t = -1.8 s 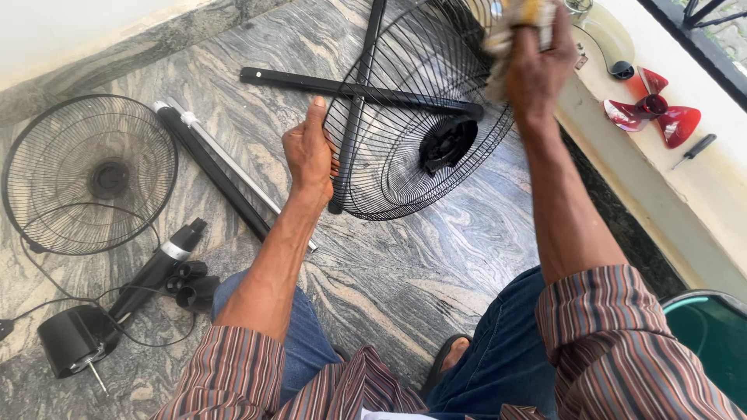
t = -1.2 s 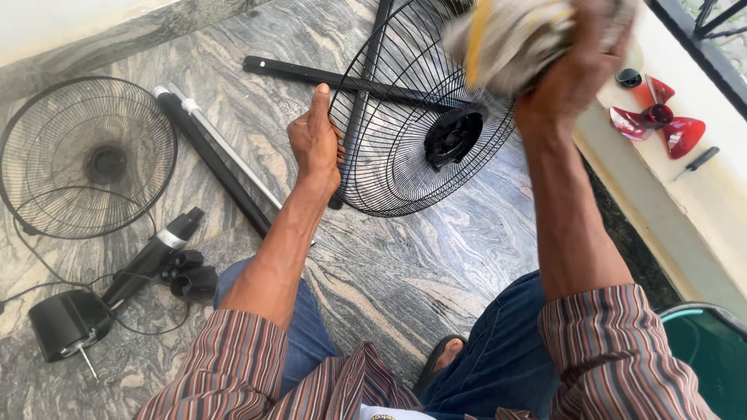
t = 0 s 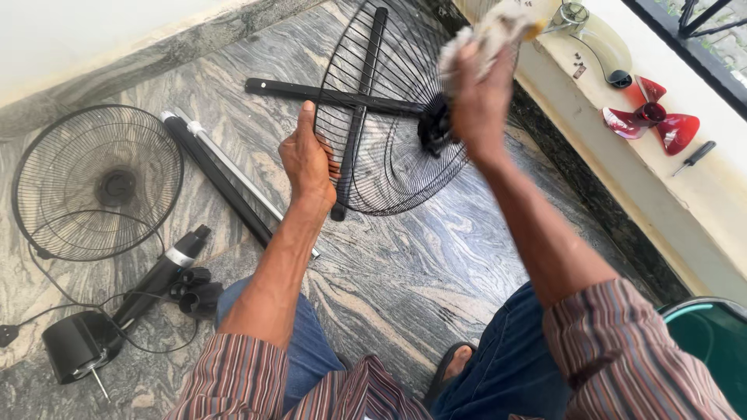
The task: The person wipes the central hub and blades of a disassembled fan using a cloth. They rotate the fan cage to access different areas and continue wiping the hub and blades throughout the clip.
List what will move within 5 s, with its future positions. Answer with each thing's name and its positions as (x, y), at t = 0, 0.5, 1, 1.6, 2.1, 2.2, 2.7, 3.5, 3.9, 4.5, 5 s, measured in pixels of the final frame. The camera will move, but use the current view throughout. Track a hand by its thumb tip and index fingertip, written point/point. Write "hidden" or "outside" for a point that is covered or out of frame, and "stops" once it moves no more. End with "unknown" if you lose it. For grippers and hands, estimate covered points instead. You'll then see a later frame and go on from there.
black wire fan cage with hub: (409, 105) (402, 96) (405, 103) (421, 128) (424, 113) (419, 113) (433, 152) (393, 142) (391, 111) (413, 102) (423, 129)
off-white cloth with yellow stripe: (488, 41) (439, 56) (516, 61) (458, 36) (570, 69) (563, 72) (505, 66) (373, 97) (484, 71) (354, 133) (538, 69)
left hand: (304, 104)/(315, 145) (307, 108)/(323, 144) (288, 108)/(299, 146) (337, 117)/(339, 160) (268, 103)/(290, 126) (247, 98)/(279, 133) (403, 140)/(377, 170) (335, 116)/(337, 153) (299, 104)/(307, 146) (319, 109)/(339, 126) (318, 126)/(319, 160)
right hand: (468, 45)/(488, 25) (410, 81)/(430, 61) (546, 23)/(552, 22) (464, 38)/(467, 22) (605, 29)/(583, 28) (588, 20)/(572, 32) (551, 4)/(539, 16) (380, 110)/(387, 83) (487, 66)/(512, 34) (342, 138)/(337, 114) (543, 33)/(546, 25)

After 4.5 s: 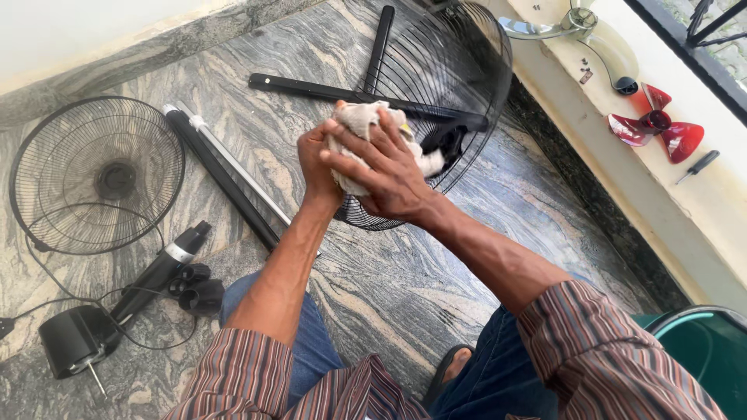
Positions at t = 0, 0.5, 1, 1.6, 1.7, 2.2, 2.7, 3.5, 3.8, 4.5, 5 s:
black wire fan cage with hub: (430, 107) (436, 134) (428, 120) (420, 145) (429, 123) (443, 124) (457, 122) (441, 126) (449, 148) (440, 118) (412, 103)
off-white cloth with yellow stripe: (368, 138) (555, 75) (576, 62) (470, 56) (420, 83) (524, 40) (388, 109) (568, 54) (454, 72) (374, 125) (403, 86)
left hand: (334, 113)/(353, 130) (332, 129)/(331, 163) (285, 109)/(317, 134) (367, 108)/(359, 149) (349, 102)/(352, 145) (338, 104)/(346, 151) (358, 116)/(366, 140) (295, 103)/(323, 130) (408, 126)/(392, 157) (336, 101)/(352, 132) (302, 89)/(321, 129)
right hand: (355, 141)/(352, 118) (562, 39)/(565, 31) outside/(592, 16) (458, 58)/(484, 19) (403, 123)/(398, 99) (532, 17)/outside (366, 137)/(360, 113) outside/(580, 43) (468, 47)/(472, 47) (358, 163)/(355, 136) (408, 117)/(412, 80)

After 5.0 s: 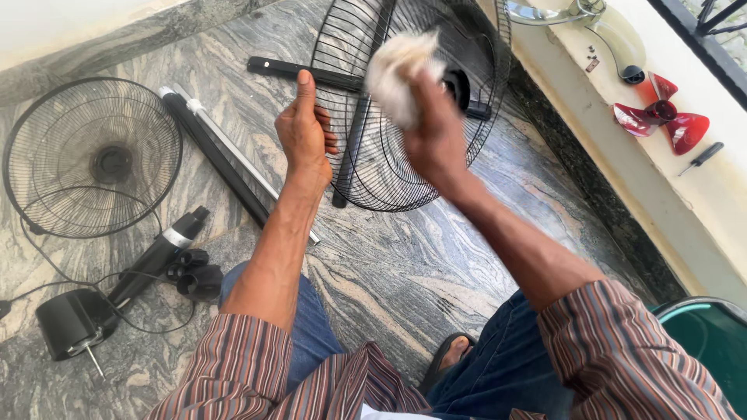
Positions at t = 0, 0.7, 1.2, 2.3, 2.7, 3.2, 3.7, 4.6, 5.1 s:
black wire fan cage with hub: (411, 93) (450, 122) (431, 88) (418, 127) (442, 114) (443, 113) (451, 124) (395, 26) (274, 118)
off-white cloth with yellow stripe: (402, 75) (545, 60) (595, 48) (429, 55) (422, 58) (367, 121) (535, 47) (511, 87) (439, 142)
left hand: (298, 76)/(317, 119) (357, 112)/(355, 148) (253, 81)/(294, 109) (339, 96)/(348, 139) (325, 90)/(340, 132) (323, 95)/(355, 115) (359, 111)/(358, 145) (269, 97)/(303, 107) (223, 81)/(270, 47)
right hand: (407, 107)/(411, 69) (576, 1)/outside (624, 14)/(595, 2) (419, 92)/(428, 61) (438, 87)/(444, 47) (367, 170)/(346, 147) (567, 24)/(565, 21) (557, 62)/(520, 64) (454, 106)/(436, 115)

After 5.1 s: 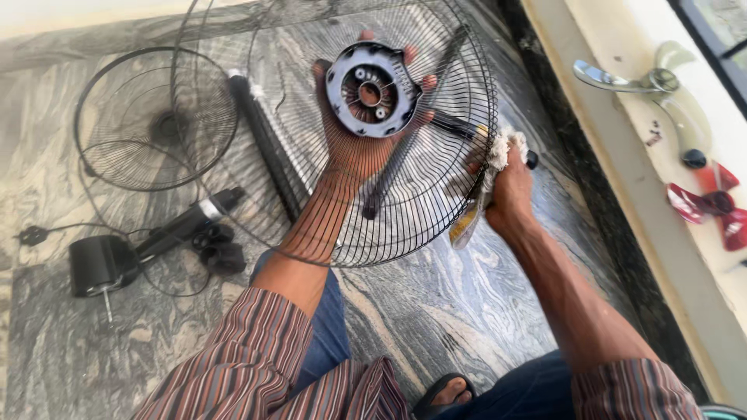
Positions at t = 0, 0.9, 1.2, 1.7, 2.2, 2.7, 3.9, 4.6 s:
black wire fan cage with hub: (344, 111) (390, 154) (382, 148) (385, 158) (373, 160) (370, 160) (380, 160) (389, 168)
off-white cloth with yellow stripe: (490, 169) (482, 140) (521, 106) (461, 130) (450, 149) (446, 138) (447, 132) (453, 131)
left hand: (314, 66)/(370, 45) (399, 113)/(429, 117) (389, 109)/(422, 112) (400, 109)/(434, 113) (392, 113)/(421, 123) (396, 117)/(421, 125) (406, 116)/(432, 118) (413, 120)/(436, 129)
right hand: (514, 138)/(493, 142) (488, 115)/(500, 110) (575, 79)/(589, 65) (438, 137)/(443, 119) (445, 147)/(446, 139) (453, 130)/(460, 114) (440, 119)/(451, 110) (445, 126)/(452, 121)

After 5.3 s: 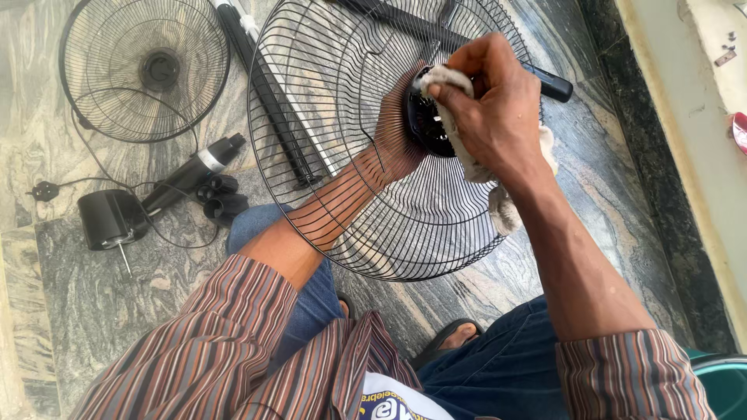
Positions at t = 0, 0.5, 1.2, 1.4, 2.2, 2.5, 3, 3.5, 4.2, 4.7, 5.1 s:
black wire fan cage with hub: (394, 128) (385, 126) (387, 131) (392, 132) (385, 127) (375, 122) (362, 108) (357, 108) (364, 118) (370, 117) (369, 124)
off-white cloth with yellow stripe: (460, 117) (445, 120) (446, 119) (483, 206) (482, 208) (468, 169) (472, 86) (460, 108) (474, 89) (465, 97) (463, 142)
left hand: (414, 81)/(439, 86) (410, 77)/(437, 87) (412, 75)/(440, 83) (412, 71)/(442, 85) (397, 63)/(427, 79) (404, 52)/(436, 73) (387, 39)/(414, 43) (380, 49)/(409, 51) (398, 69)/(419, 79) (409, 91)/(418, 93) (409, 81)/(425, 86)
right hand: (433, 83)/(453, 71) (438, 87)/(444, 84) (436, 87)/(440, 85) (418, 128)/(413, 116) (417, 122)/(409, 109) (465, 109)/(443, 111) (435, 124)/(429, 120) (456, 107)/(447, 100) (430, 103)/(433, 101) (429, 116)/(438, 115) (443, 87)/(453, 81)

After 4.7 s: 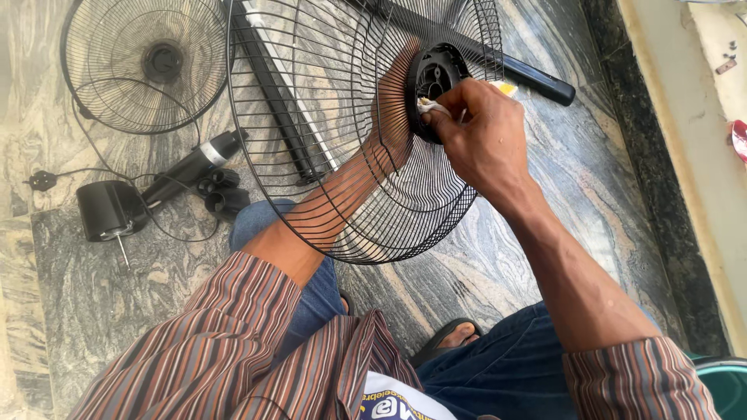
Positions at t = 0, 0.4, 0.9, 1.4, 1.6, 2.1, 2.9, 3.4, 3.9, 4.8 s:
off-white cloth with yellow stripe: (473, 96) (470, 141) (472, 158) (465, 135) (464, 146) (455, 86) (467, 168) (464, 168) (454, 144) (456, 175)
left hand: (414, 88)/(423, 91) (415, 79)/(431, 84) (420, 87)/(433, 88) (426, 90)/(435, 88) (429, 96)/(439, 92) (433, 91)/(450, 89) (420, 77)/(438, 89) (419, 85)/(431, 87) (424, 82)/(435, 78) (407, 69)/(428, 81)
right hand: (435, 115)/(444, 114) (451, 86)/(462, 79) (447, 92)/(473, 75) (443, 98)/(444, 87) (456, 91)/(457, 89) (455, 77)/(465, 83) (441, 106)/(438, 99) (438, 100)/(443, 92) (437, 99)/(438, 86) (435, 138)/(423, 120)

